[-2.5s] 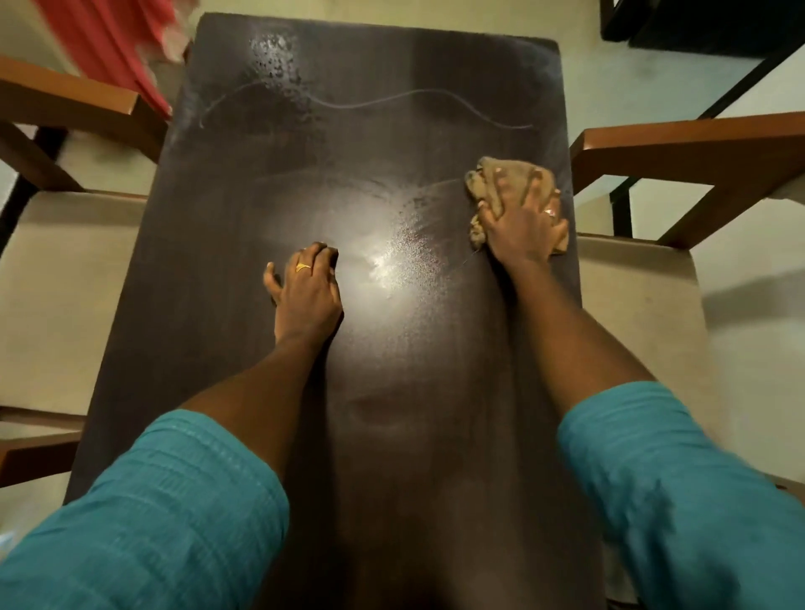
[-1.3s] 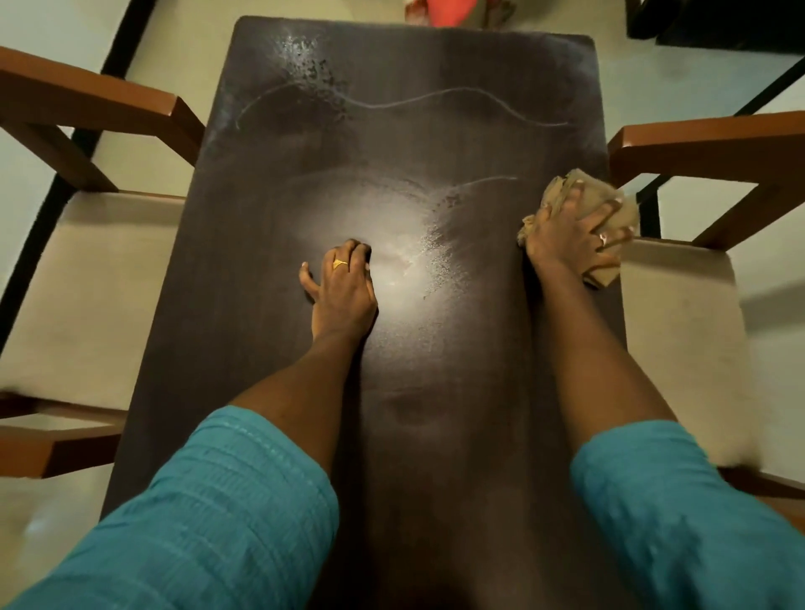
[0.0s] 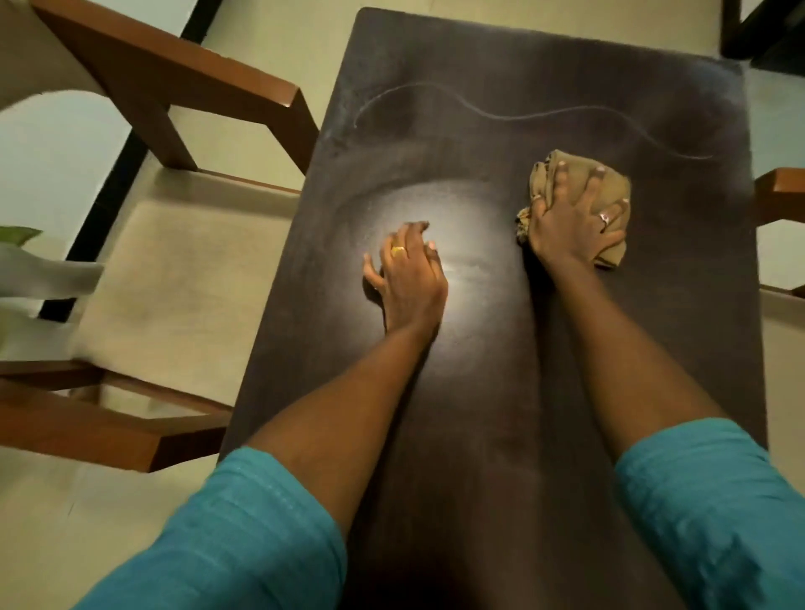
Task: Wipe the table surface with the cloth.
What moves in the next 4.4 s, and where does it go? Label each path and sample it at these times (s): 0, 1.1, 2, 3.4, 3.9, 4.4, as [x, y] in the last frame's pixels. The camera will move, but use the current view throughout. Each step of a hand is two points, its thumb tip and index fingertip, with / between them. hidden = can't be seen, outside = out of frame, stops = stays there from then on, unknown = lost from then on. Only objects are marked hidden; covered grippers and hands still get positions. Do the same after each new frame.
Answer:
tan cloth: [576, 208] [352, 137] [351, 105] [419, 39] [599, 53] [443, 19]
left hand: [425, 245]/[425, 226] [299, 152]/[293, 155] [326, 155]/[309, 131] [324, 150]/[309, 128] stops
right hand: [539, 195]/[565, 166] [332, 159]/[327, 127] [348, 138]/[348, 96] [397, 45]/[408, 22] [565, 62]/[582, 38] [418, 23]/[425, 12]

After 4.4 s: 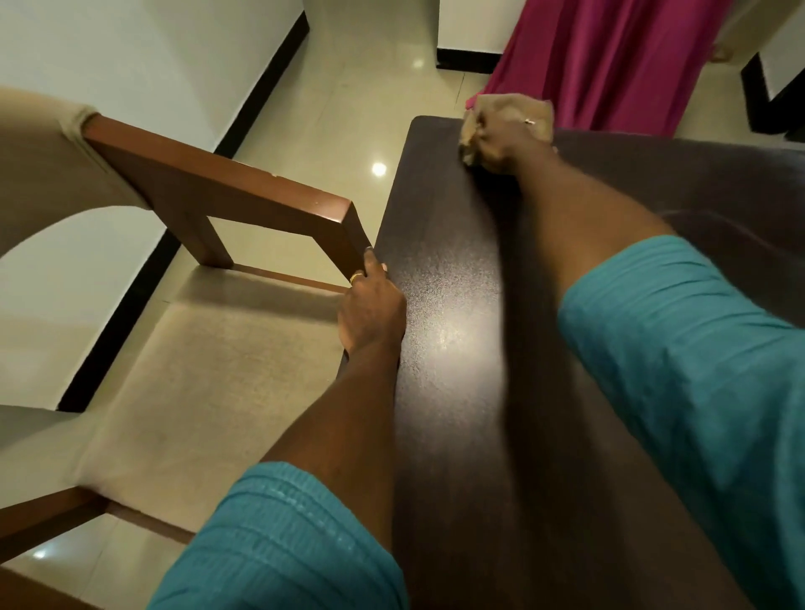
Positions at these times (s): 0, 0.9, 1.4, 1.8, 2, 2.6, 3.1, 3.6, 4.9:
tan cloth: [507, 130] [605, 154] [460, 224] [691, 240] [742, 256] [728, 190] outside [656, 160] outside
left hand: [379, 270]/[362, 245] [380, 267]/[363, 247] [381, 276]/[364, 256] [485, 318]/[473, 294] [560, 308]/[546, 281] [617, 306]/[601, 283] [621, 298]/[602, 274] [626, 298]/[609, 272] [623, 301]/[607, 280]
right hand: [481, 135]/[485, 122] [566, 160]/[582, 132] [432, 254]/[428, 222] [660, 251]/[660, 218] [696, 259]/[706, 225] [692, 202]/[695, 167] [774, 160]/[797, 144] [620, 171]/[623, 136] [775, 244]/[791, 223]

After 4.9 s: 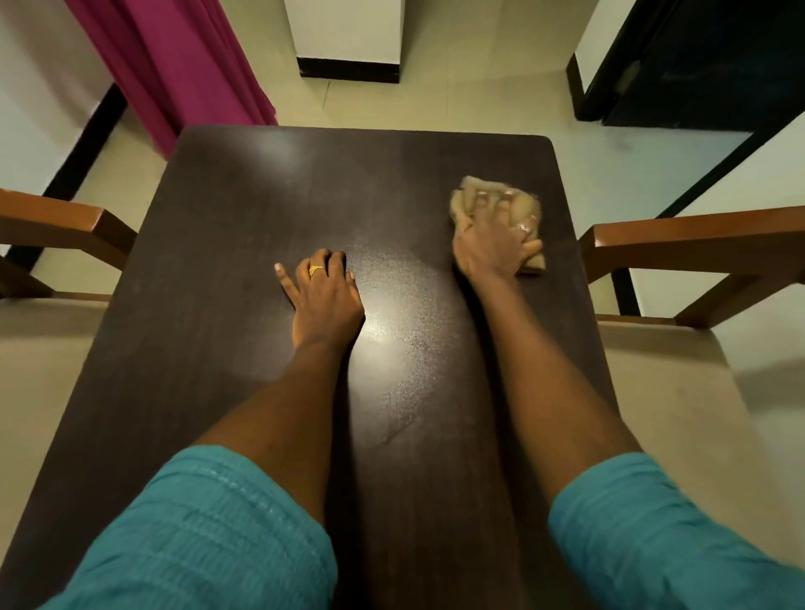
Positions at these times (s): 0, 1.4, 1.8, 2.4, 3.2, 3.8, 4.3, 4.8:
tan cloth: [498, 221] [457, 248] [534, 184] [468, 165] [191, 188] [529, 239] [459, 273] [138, 315]
left hand: [345, 271]/[340, 255] [338, 272]/[327, 248] [339, 273]/[331, 248] [348, 270]/[331, 242] [170, 252]/[144, 236] [247, 311]/[228, 288] [212, 312]/[207, 284] [45, 362]/[42, 346]
right hand: [464, 210]/[484, 192] [435, 265]/[433, 231] [500, 184]/[522, 158] [436, 155]/[464, 135] [158, 208]/[161, 191] [496, 235]/[512, 220] [417, 268]/[434, 258] [81, 346]/[102, 317]

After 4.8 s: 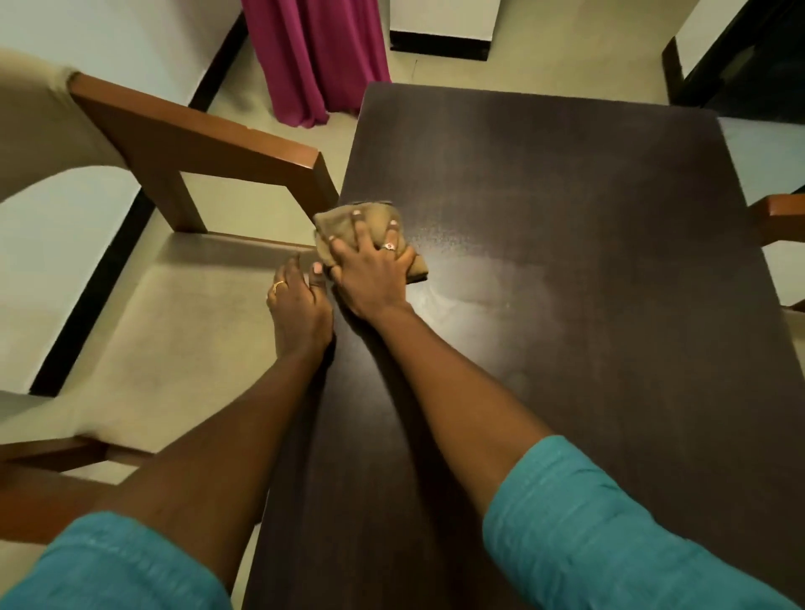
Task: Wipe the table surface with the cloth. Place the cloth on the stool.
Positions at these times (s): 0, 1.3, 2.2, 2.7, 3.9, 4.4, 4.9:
tan cloth: [365, 239] [659, 347] [446, 396] [790, 457] [452, 549] outside outside
left hand: [314, 266]/[296, 256] [399, 375]/[378, 353] [321, 436]/[315, 412] [410, 485]/[396, 455] [301, 582]/[291, 543] [422, 605]/[406, 549] outside
right hand: [327, 260]/[331, 240] [606, 345]/[627, 321] [408, 429]/[412, 382] [738, 457]/[760, 423] outside/[416, 570] outside outside

